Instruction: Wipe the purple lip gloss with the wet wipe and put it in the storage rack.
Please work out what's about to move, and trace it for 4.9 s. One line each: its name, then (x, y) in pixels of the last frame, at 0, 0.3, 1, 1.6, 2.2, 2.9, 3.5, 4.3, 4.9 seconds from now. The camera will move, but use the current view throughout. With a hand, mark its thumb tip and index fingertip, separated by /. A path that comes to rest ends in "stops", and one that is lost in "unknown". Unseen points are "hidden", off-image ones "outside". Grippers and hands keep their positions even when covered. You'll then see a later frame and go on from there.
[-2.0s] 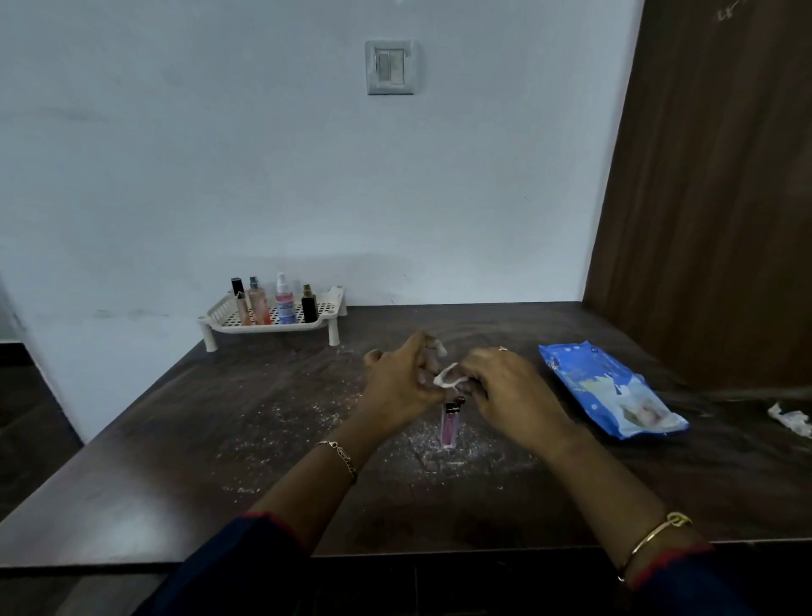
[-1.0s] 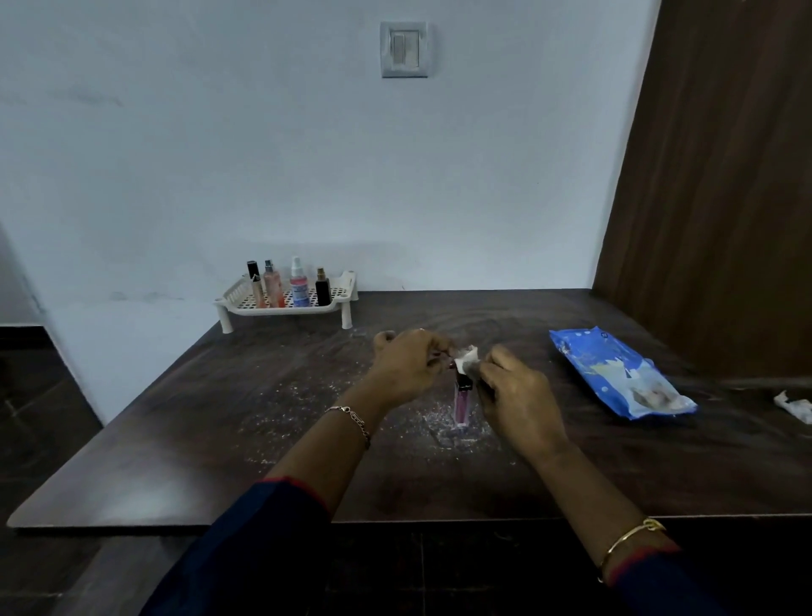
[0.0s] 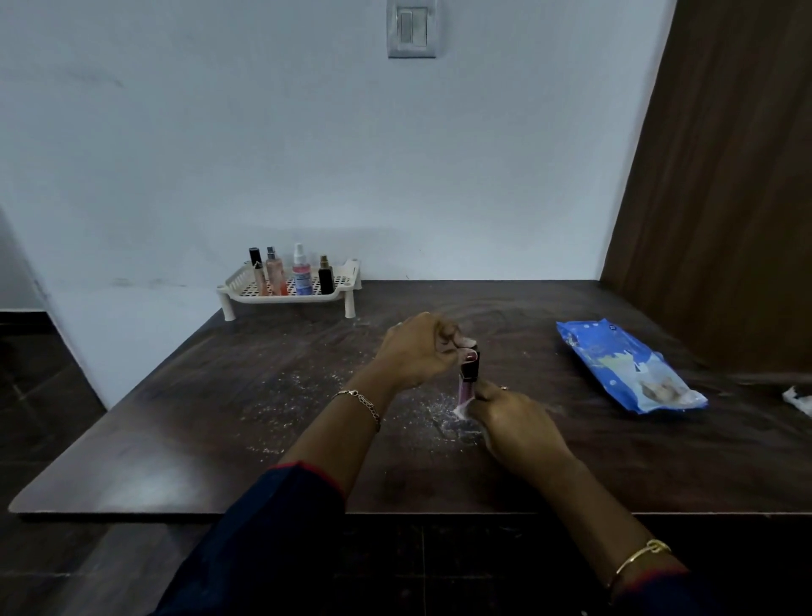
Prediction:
purple lip gloss with black cap: (467, 377) (467, 380) (469, 378) (468, 379) (453, 386) stops
white wet wipe: (463, 410) (485, 404) (475, 411) (468, 412) (462, 372) (454, 368) (457, 380) (459, 361) (460, 402)
left hand: (467, 355)/(463, 351) (461, 349)/(479, 344) (461, 340)/(469, 336) (459, 342)/(467, 340) (439, 366)/(447, 346) (430, 364)/(439, 354) (444, 366)/(441, 353) (439, 374)/(443, 360) (440, 378)/(442, 363)
right hand: (468, 416)/(459, 409) (499, 405)/(482, 401) (477, 411)/(478, 414) (464, 411)/(471, 414) (459, 376)/(462, 383) (450, 378)/(457, 379) (461, 391)/(455, 383) (460, 369)/(462, 364) (465, 410)/(465, 409)

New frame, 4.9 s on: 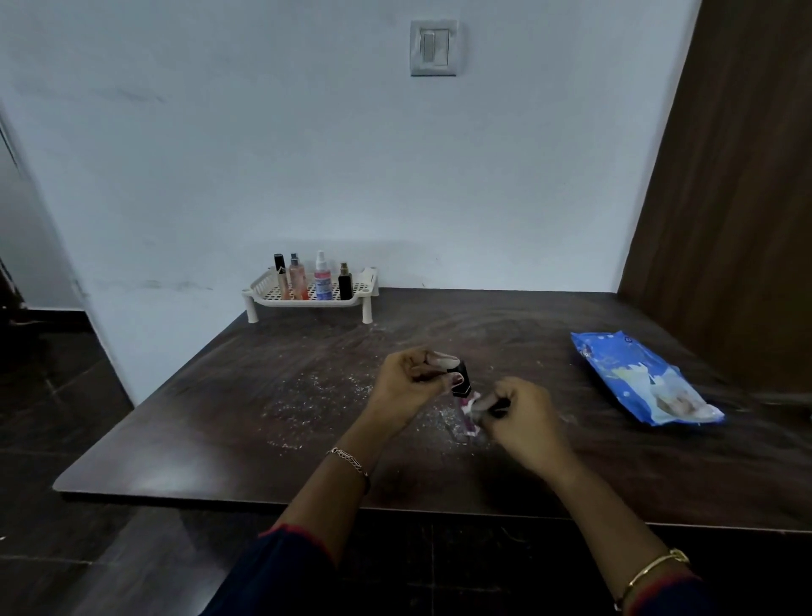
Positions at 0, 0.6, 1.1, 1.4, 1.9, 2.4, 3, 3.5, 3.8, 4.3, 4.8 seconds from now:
purple lip gloss with black cap: (464, 395) (457, 394) (459, 402) (454, 398) (456, 399) (454, 400) (449, 396) (451, 398) (447, 396) (437, 377) (429, 360)
white wet wipe: (472, 406) (472, 424) (459, 379) (460, 407) (461, 403) (461, 402) (463, 409) (469, 416) (473, 424) (462, 387) (452, 392)
left hand: (453, 382)/(454, 367) (440, 374)/(437, 372) (450, 372)/(442, 368) (447, 372)/(440, 361) (451, 373)/(444, 364) (447, 373)/(440, 364) (432, 377)/(432, 362) (437, 376)/(442, 361) (441, 384)/(441, 359) (427, 360)/(420, 345) (428, 354)/(405, 330)
right hand: (476, 414)/(476, 413) (472, 426)/(472, 421) (454, 387)/(456, 377) (463, 409)/(465, 407) (459, 403)/(465, 399) (460, 405)/(462, 398) (458, 409)/(461, 403) (463, 419)/(471, 414) (470, 427)/(477, 425) (461, 387)/(453, 382) (461, 379)/(454, 383)

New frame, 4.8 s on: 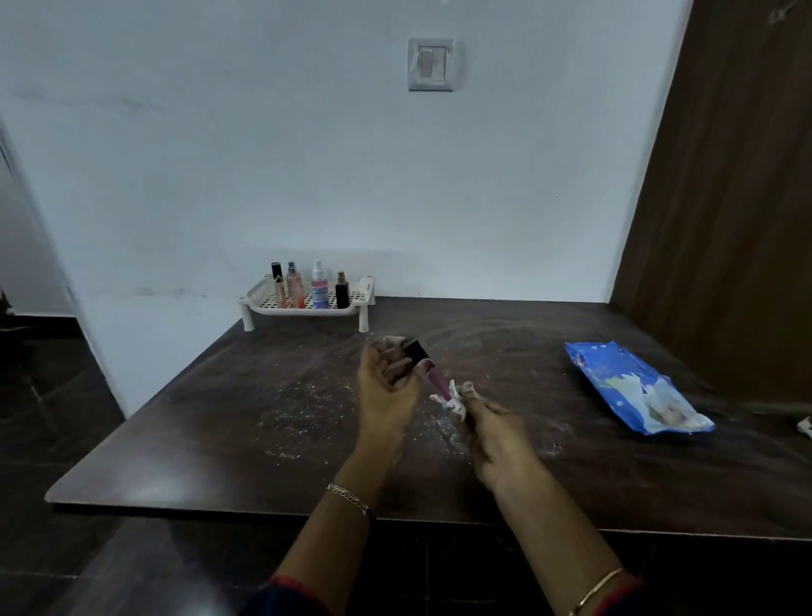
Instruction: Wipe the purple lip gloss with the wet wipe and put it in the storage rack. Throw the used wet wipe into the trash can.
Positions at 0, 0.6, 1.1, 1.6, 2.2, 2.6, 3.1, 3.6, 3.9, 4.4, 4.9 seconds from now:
purple lip gloss with black cap: (428, 370) (344, 333) (263, 290) (254, 267) (262, 285) (260, 284) (261, 284) (261, 284) (261, 284) hidden hidden
white wet wipe: (450, 401) (365, 363) (288, 322) (314, 322) (308, 332) (302, 326) (298, 315) (341, 318) (428, 348) (724, 443) outside
left hand: (427, 363)/(405, 340) (343, 334)/(326, 309) (259, 289)/(243, 268) (254, 268)/(244, 253) (262, 283)/(259, 272) (259, 282)/(257, 268) (260, 287)/(234, 276) (338, 325)/(342, 326) (426, 350)/(429, 350) (714, 449)/(730, 448) outside
right hand: (459, 388)/(452, 392) (356, 353)/(355, 353) (281, 318)/(287, 323) (308, 324)/(314, 322) (305, 332)/(308, 332) (305, 329)/(304, 325) (302, 323)/(306, 316) (341, 332)/(341, 327) (447, 332)/(439, 340) (740, 454)/(742, 444) outside

